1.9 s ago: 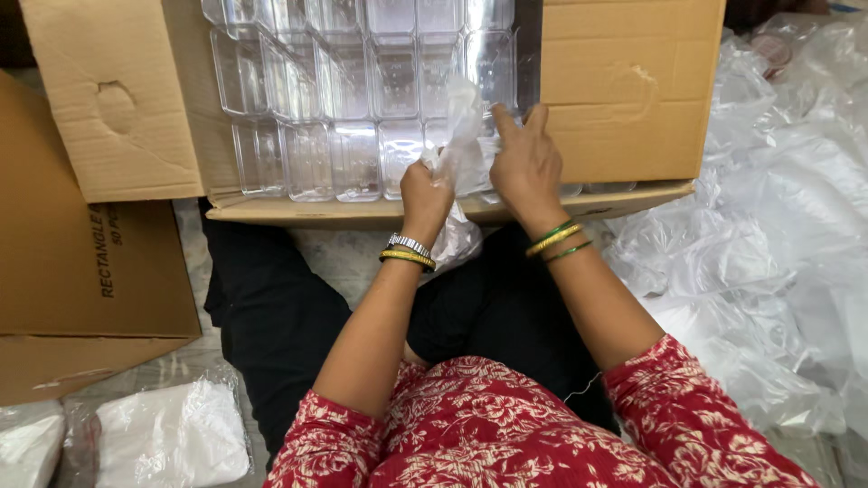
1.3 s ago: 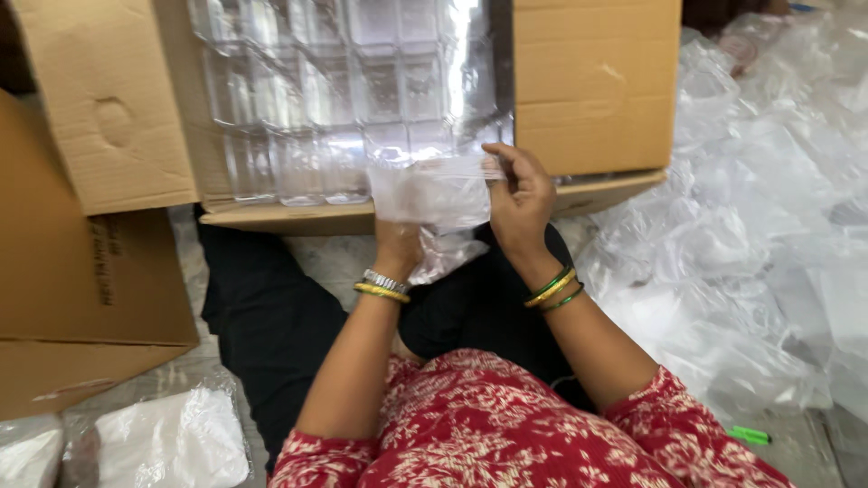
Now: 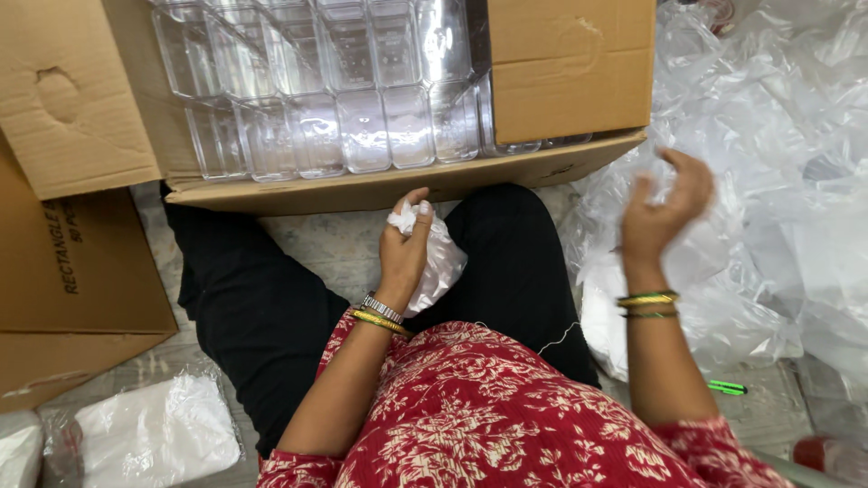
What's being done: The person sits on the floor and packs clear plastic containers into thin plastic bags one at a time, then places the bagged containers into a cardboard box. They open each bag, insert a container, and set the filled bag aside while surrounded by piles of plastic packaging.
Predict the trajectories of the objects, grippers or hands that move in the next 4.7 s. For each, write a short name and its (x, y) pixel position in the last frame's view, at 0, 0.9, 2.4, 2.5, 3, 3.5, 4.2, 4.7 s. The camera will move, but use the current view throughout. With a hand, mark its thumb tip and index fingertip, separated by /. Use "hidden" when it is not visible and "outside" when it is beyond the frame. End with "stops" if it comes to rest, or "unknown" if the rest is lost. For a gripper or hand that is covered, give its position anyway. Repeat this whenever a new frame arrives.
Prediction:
bunch of thin plastic bags: (430, 258) (415, 266) (404, 264) (404, 264) (399, 260) (422, 267) (426, 271) (405, 267)
open cardboard box of containers: (339, 81) (399, 63) (339, 69) stops
thin clear plastic bag: hidden hidden hidden hidden hidden (433, 233) (441, 242) (436, 193)
left hand: (427, 207)/(426, 192) (409, 234)/(410, 221) (391, 222)/(388, 213) (392, 221)/(390, 214) (381, 228)/(374, 207) (408, 213)/(395, 203) (406, 207)/(410, 209) (371, 184)/(375, 198)
right hand: (643, 177)/(661, 155) (777, 102)/(819, 58) (537, 47)/(563, 38) (520, 46)/(554, 38) (475, 79)/(507, 48) (430, 227)/(434, 218) (463, 209)/(462, 220) (486, 123)/(475, 138)

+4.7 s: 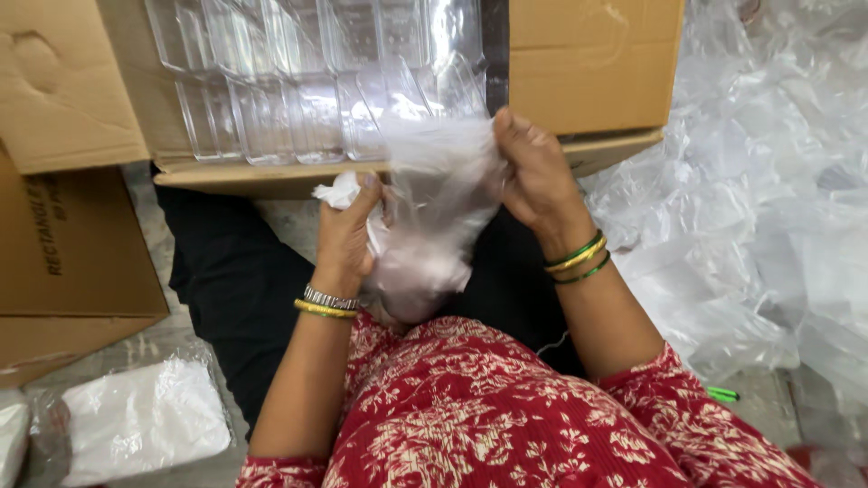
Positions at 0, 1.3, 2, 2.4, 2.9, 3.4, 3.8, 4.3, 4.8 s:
bunch of thin plastic bags: (404, 264) (429, 277) (405, 270) (377, 216) (387, 187) (393, 190) (420, 232) (451, 286) (470, 288)
thin clear plastic bag: (441, 190) (357, 250) (349, 224) (295, 136) (327, 88) (354, 100) (370, 176) (453, 296) (584, 346)
clear rectangular plastic container: hidden hidden hidden hidden (358, 98) (366, 115) (406, 175) (479, 299) (590, 349)
left hand: (372, 176)/(376, 190) (395, 228)/(403, 205) (363, 189)/(397, 184) (322, 140)/(330, 118) (356, 115)/(343, 104) (369, 108)/(363, 90) (399, 151)/(403, 125) (459, 218)/(453, 174) (499, 218)/(493, 234)
right hand: (499, 118)/(485, 133) (444, 175)/(439, 196) (475, 119)/(462, 139) (435, 101)/(442, 85) (376, 77)/(380, 63) (431, 85)/(419, 64) (480, 127)/(452, 100) (533, 194)/(514, 177) (577, 244)/(578, 242)

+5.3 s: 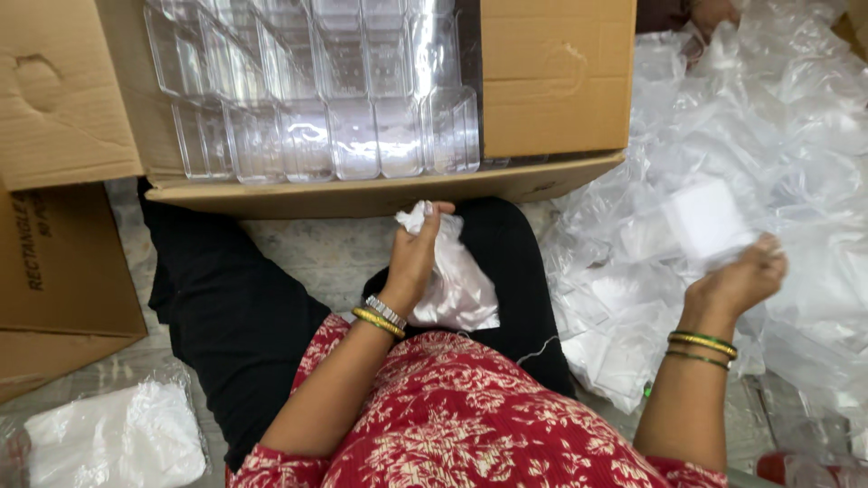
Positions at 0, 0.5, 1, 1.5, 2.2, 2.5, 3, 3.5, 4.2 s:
bunch of thin plastic bags: (450, 275) (445, 270) (442, 267) (416, 266) (443, 279) (426, 246) (414, 207) (408, 220) (432, 253)
thin clear plastic bag: (698, 224) (685, 236) stops
clear rectangular plastic container: (707, 220) (689, 235) stops
thin clear plastic bag: hidden hidden hidden (447, 233) (462, 251) (459, 213) (422, 148) (425, 180) (516, 263)
clear rectangular plastic container: (449, 130) (449, 130) (449, 130) (449, 130) (449, 130) (449, 130) (437, 128) (435, 169) (526, 269)
left hand: (436, 211)/(451, 212) (449, 221)/(443, 224) (450, 226)/(439, 218) (421, 209)/(418, 208) (442, 209)/(450, 212) (413, 171)/(414, 168) (401, 124)/(397, 126) (400, 133)/(405, 152) (444, 207)/(440, 203)
right hand: (768, 236)/(762, 237) (593, 215)/(643, 185) (595, 182)/(610, 171) (470, 223)/(471, 218) (491, 196)/(477, 215) (530, 146)/(532, 143) (458, 110)/(452, 83) (466, 133)/(465, 117) (545, 217)/(545, 206)

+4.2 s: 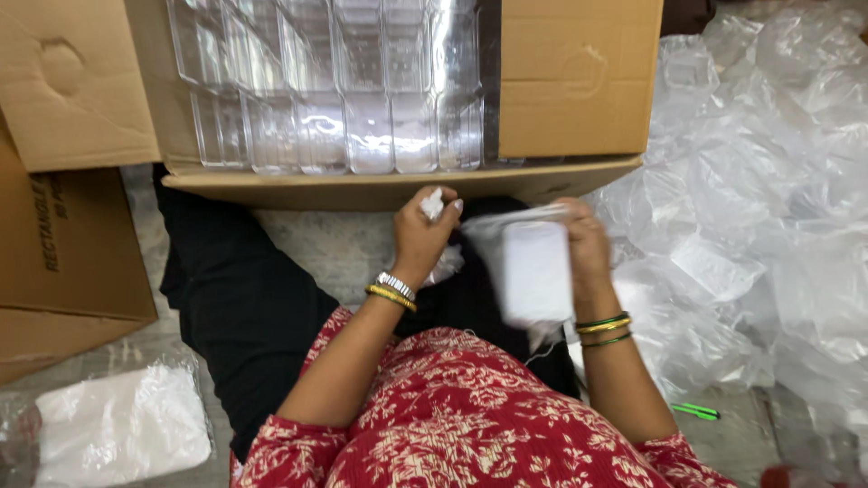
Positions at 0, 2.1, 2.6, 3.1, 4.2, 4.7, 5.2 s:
bunch of thin plastic bags: (442, 251) (266, 213) (261, 210) (261, 204) (263, 206) (264, 205) (221, 196)
thin clear plastic bag: hidden hidden hidden hidden hidden (11, 140) outside
left hand: (456, 205)/(453, 201) (338, 163)/(333, 168) (340, 161)/(332, 165) (337, 148)/(283, 109) (331, 146)/(297, 116) (335, 146)/(323, 127) (156, 154)/(144, 153)

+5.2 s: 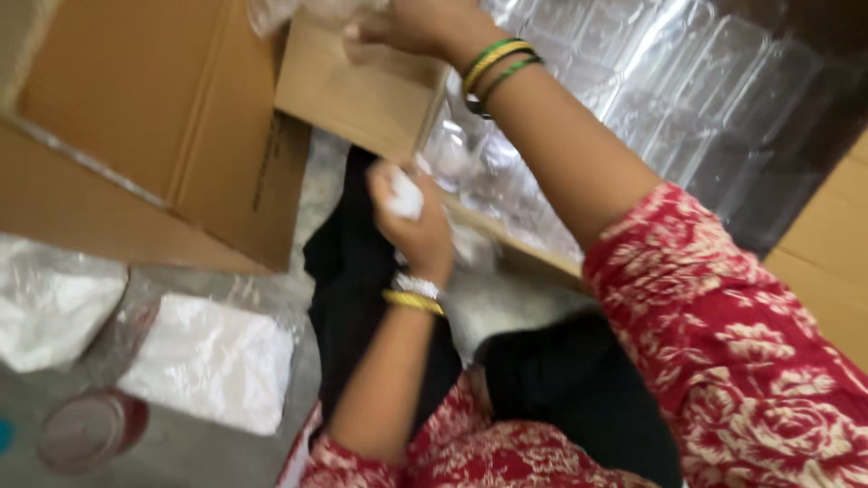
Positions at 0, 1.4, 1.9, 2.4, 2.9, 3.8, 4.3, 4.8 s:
bunch of thin plastic bags: (448, 230) (431, 225) (428, 228) (424, 233) (419, 235) (592, 428) (605, 432) (642, 458)
thin clear plastic bag: (305, 11) (485, 150) (487, 154) (460, 149) (470, 141) (713, 422) (725, 466) (715, 460)
left hand: (415, 166)/(405, 159) (513, 204)/(500, 182) (506, 202)/(485, 191) (477, 195)/(467, 182) (468, 196)/(459, 196) (656, 454)/(678, 440) (655, 486)/(678, 464) (697, 438)/(682, 415)

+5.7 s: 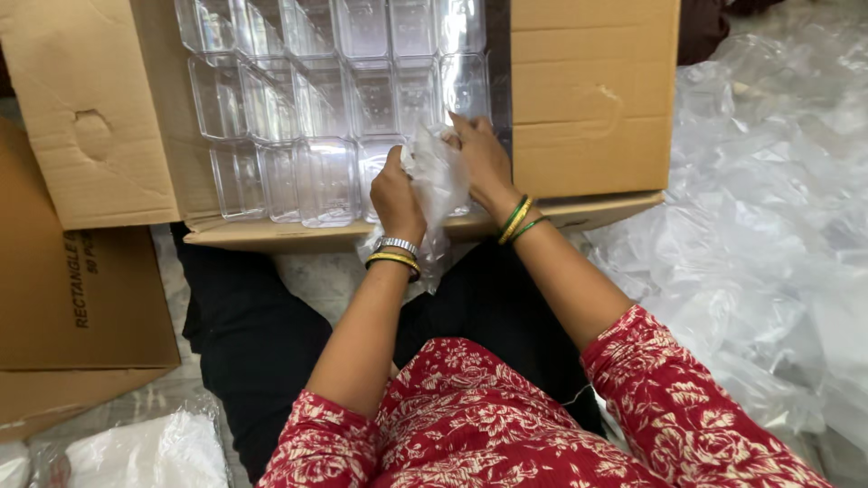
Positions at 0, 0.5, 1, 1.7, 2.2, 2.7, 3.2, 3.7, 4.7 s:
bunch of thin plastic bags: (414, 255) (427, 266) (423, 302) (457, 333) (457, 315) (427, 309) (408, 329) (413, 340) (329, 242)
thin clear plastic bag: (434, 176) (458, 224) (455, 351) (536, 330) hidden hidden hidden hidden hidden
clear rectangular plastic container: (448, 179) (462, 212) (460, 342) (529, 328) hidden hidden hidden hidden hidden
thin clear plastic bag: hidden hidden hidden hidden hidden hidden (420, 292) (394, 288) (373, 185)
left hand: (401, 163)/(397, 138) (420, 182)/(424, 167) (449, 244)/(451, 256) (463, 266)/(461, 272) (442, 264)/(440, 246) (391, 248)/(398, 244) (389, 264)/(381, 260) (343, 245)/(362, 245) (354, 166)/(342, 152)
right hand: (450, 139)/(449, 111) (492, 179)/(490, 140) (517, 255)/(488, 258) (536, 289)/(527, 283) (847, 261)/(848, 261) (451, 275)/(452, 258) (418, 255)/(422, 244) (410, 227)/(411, 240) (400, 157)/(387, 134)

